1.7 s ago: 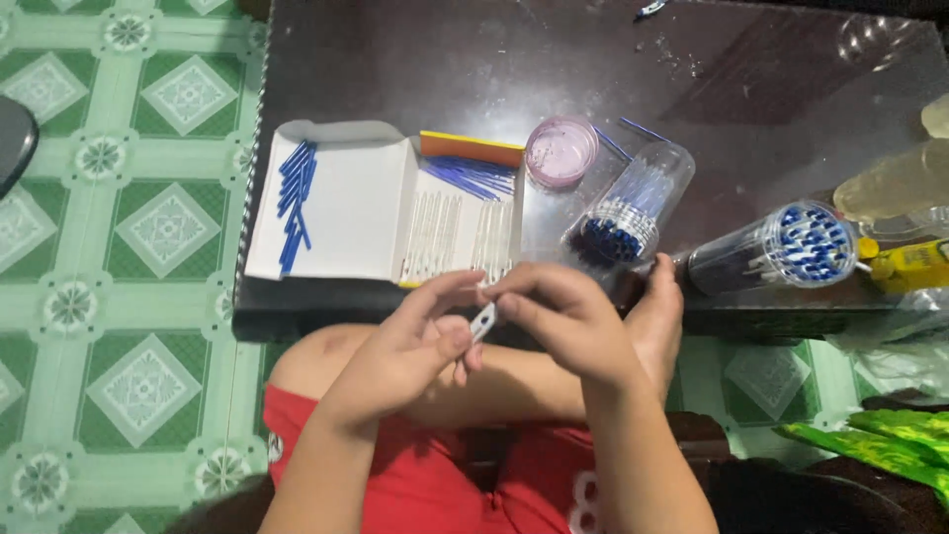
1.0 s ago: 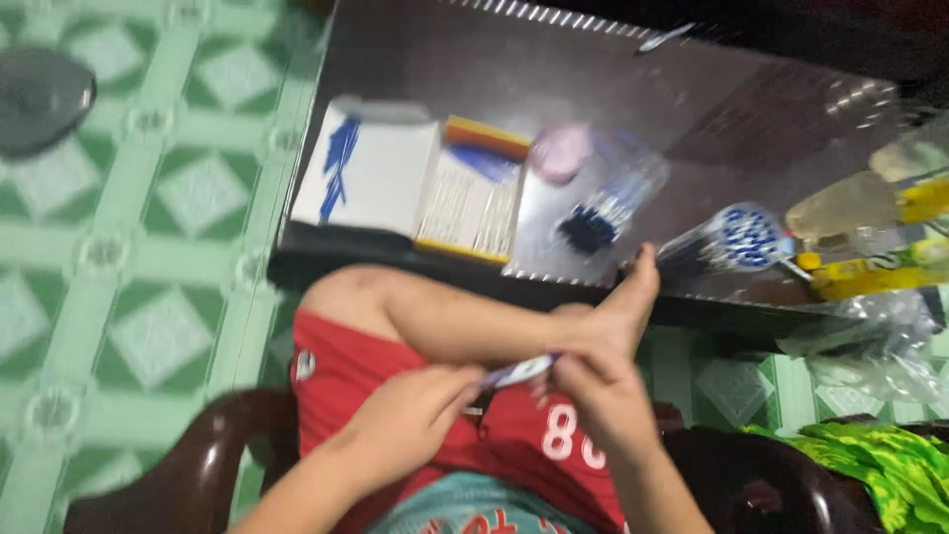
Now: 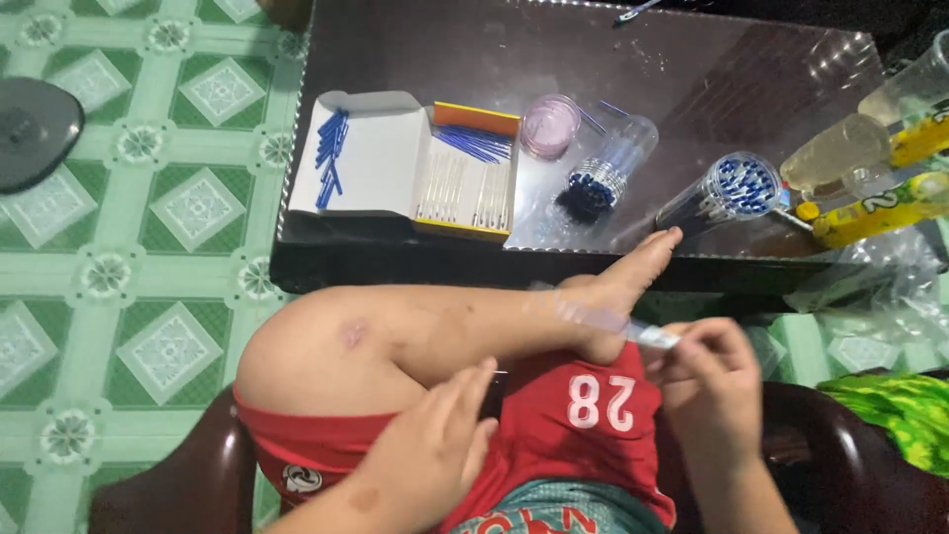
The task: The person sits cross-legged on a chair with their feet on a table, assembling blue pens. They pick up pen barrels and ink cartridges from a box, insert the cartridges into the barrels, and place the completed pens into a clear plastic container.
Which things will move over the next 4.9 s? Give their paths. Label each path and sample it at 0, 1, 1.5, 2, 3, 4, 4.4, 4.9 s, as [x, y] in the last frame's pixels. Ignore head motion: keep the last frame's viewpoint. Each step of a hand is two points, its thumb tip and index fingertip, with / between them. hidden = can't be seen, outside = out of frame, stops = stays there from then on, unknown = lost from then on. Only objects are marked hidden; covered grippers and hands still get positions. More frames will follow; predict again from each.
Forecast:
white and blue pen: [611, 322] [609, 217] [620, 200] hidden hidden hidden hidden hidden
left hand: [491, 424]/[487, 367] [460, 471]/[474, 434] [459, 470]/[474, 437] [456, 467]/[469, 437] [454, 465]/[466, 438] [412, 367]/[409, 356] [356, 293]/[354, 292] [351, 282]/[360, 284]
right hand: [681, 346]/[686, 345] [644, 213]/[643, 228] [605, 218]/[620, 210] [603, 221]/[619, 211] [590, 226]/[618, 203] [545, 196]/[544, 177] [476, 218]/[450, 209] [506, 167]/[480, 162]

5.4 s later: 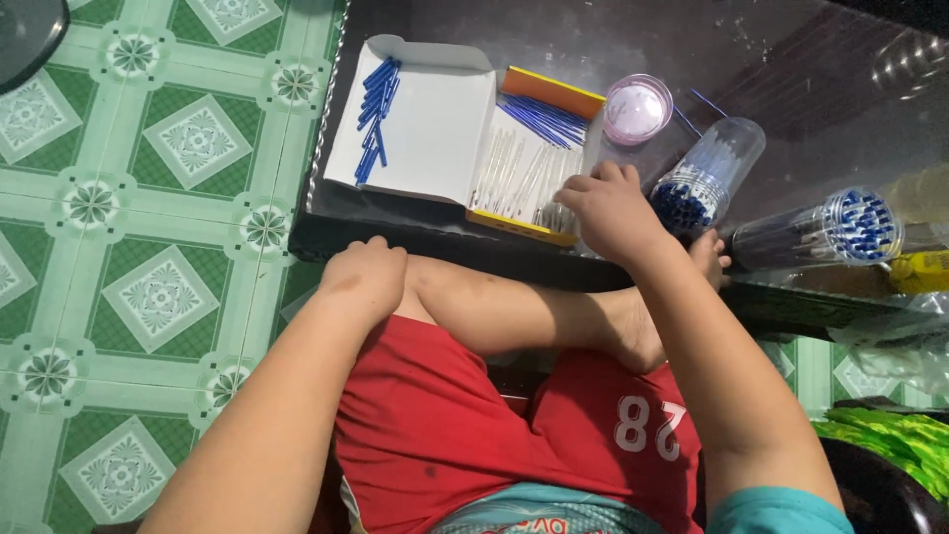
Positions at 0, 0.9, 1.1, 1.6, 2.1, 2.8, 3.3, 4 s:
left hand: [385, 275]/[389, 269] [410, 279]/[400, 259] stops
right hand: [586, 212]/[565, 206] [572, 215]/[545, 206] [586, 195]/[561, 191] [589, 218]/[566, 219] [593, 213]/[574, 208] [567, 224]/[541, 200] [586, 214]/[565, 210] [581, 218]/[564, 214]

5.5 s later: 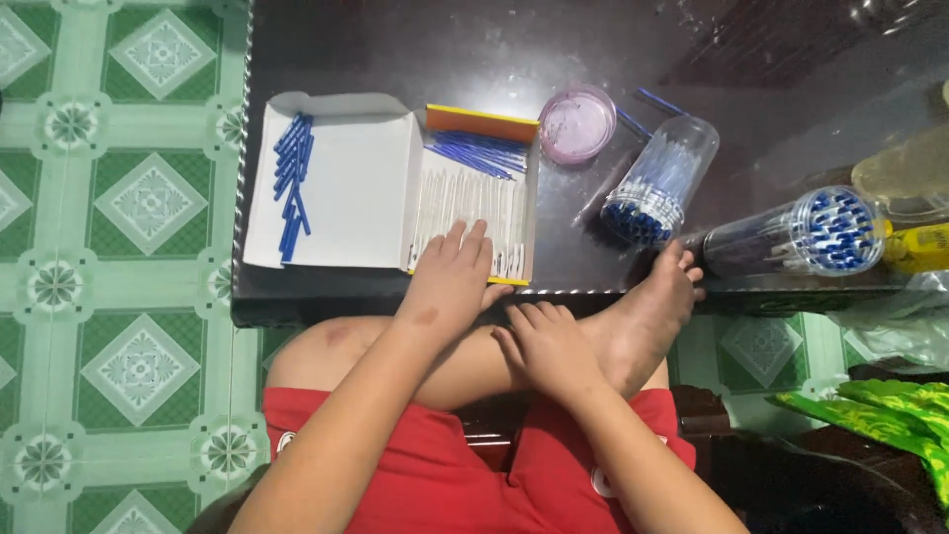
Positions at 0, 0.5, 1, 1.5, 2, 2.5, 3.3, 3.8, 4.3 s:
left hand: [508, 289]/[487, 243] [529, 300]/[516, 252] [535, 294]/[519, 247] [528, 302]/[516, 252] [520, 303]/[504, 248] [530, 291]/[501, 231] [532, 272]/[515, 245] [528, 292]/[519, 240] [526, 289]/[507, 241]

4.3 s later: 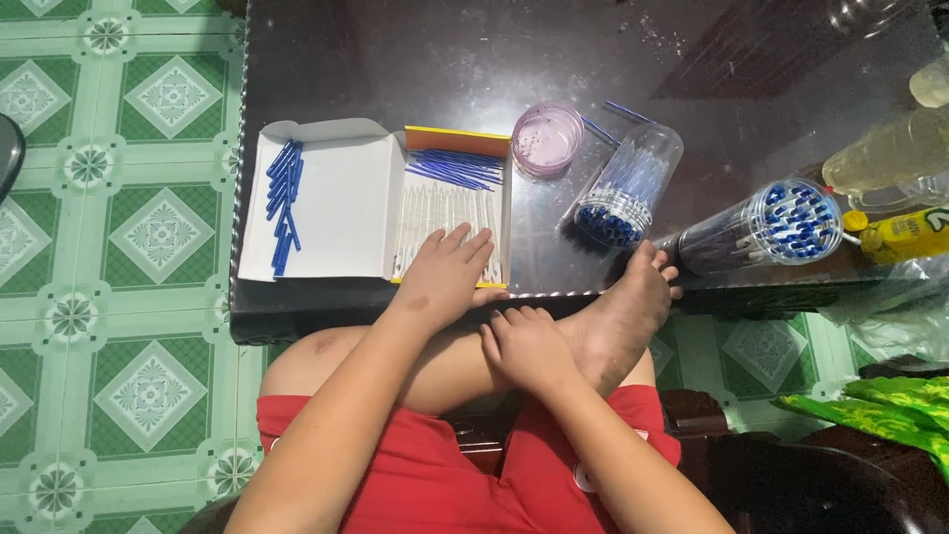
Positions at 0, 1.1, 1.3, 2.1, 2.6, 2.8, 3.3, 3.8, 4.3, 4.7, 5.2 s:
left hand: [508, 291]/[489, 247] [501, 293]/[475, 243] [501, 294]/[475, 244] [500, 294]/[475, 245] [500, 293]/[475, 245] [499, 293]/[475, 245] [497, 291]/[476, 246] [497, 291]/[476, 248] [512, 322]/[502, 264] [360, 291]/[338, 262] [282, 245]/[279, 232]
right hand: [484, 331]/[492, 320] [483, 331]/[491, 319] [483, 331]/[492, 319] [483, 332]/[493, 321] [484, 331]/[493, 319] [484, 330]/[492, 319] [484, 330]/[493, 318] [485, 329]/[493, 318] [491, 328]/[501, 321] [480, 336]/[497, 343] [572, 445]/[569, 418]

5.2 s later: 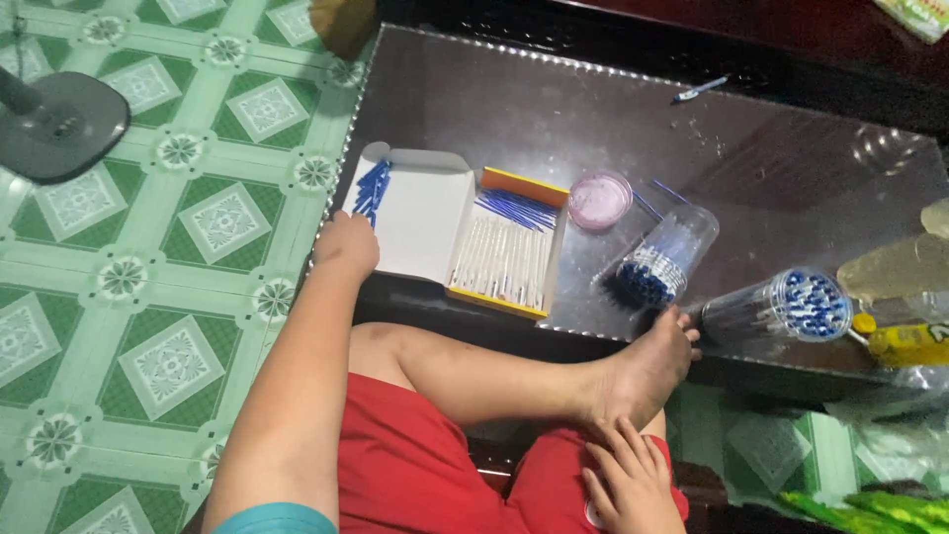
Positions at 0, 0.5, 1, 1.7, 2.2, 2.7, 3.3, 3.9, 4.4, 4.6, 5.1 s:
clear and white pen barrel: hidden hidden hidden hidden [552, 230] [503, 199] [504, 196] [501, 198] [468, 210] [469, 204] [469, 192]
left hand: [359, 242]/[357, 231] [376, 230]/[362, 225] [498, 223]/[495, 231] [504, 258]/[513, 245] [508, 240]/[536, 211] [508, 197]/[521, 207] [510, 202]/[511, 187] [498, 201]/[507, 185] [517, 212]/[525, 209] stops
right hand: [586, 474]/[586, 448] [563, 331]/[559, 310] [538, 239]/[531, 224] [524, 241]/[518, 219] [577, 203]/[577, 193] [562, 228]/[564, 224] [584, 186]/[585, 195] [581, 190]/[577, 185] [578, 191]/[578, 185] [586, 189]/[587, 176] [609, 194]/[600, 180]

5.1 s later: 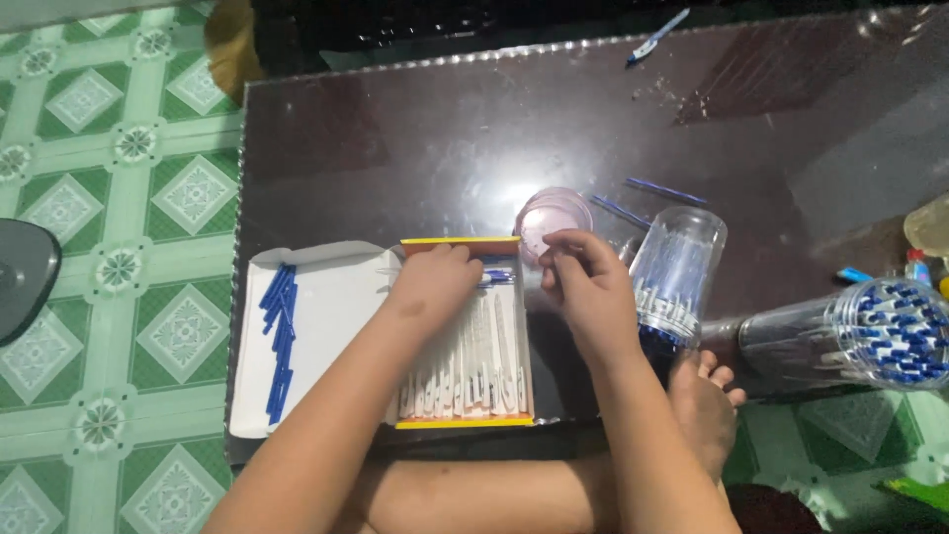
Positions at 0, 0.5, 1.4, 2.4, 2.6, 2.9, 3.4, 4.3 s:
clear and white pen barrel: [391, 282] [461, 294] [440, 350] [465, 375] [466, 370] stops
blue ink cartridge: hidden [495, 268] [484, 336] [473, 364] stops
small metal spring: [547, 252] [505, 269] hidden [464, 362] [465, 349] [468, 353] stops
left hand: [465, 285]/[469, 277] [489, 300]/[488, 284] [464, 353]/[477, 342] [471, 384]/[488, 362] [473, 382]/[480, 363] [471, 382]/[483, 362] [469, 386]/[482, 370] [476, 381]/[494, 355]
right hand: [560, 256]/[542, 240] [511, 274]/[500, 259] [516, 303]/[522, 270] [469, 361]/[467, 358] [481, 341]/[479, 342] [482, 340]/[477, 338] [476, 353]/[476, 346] [481, 353]/[481, 351]

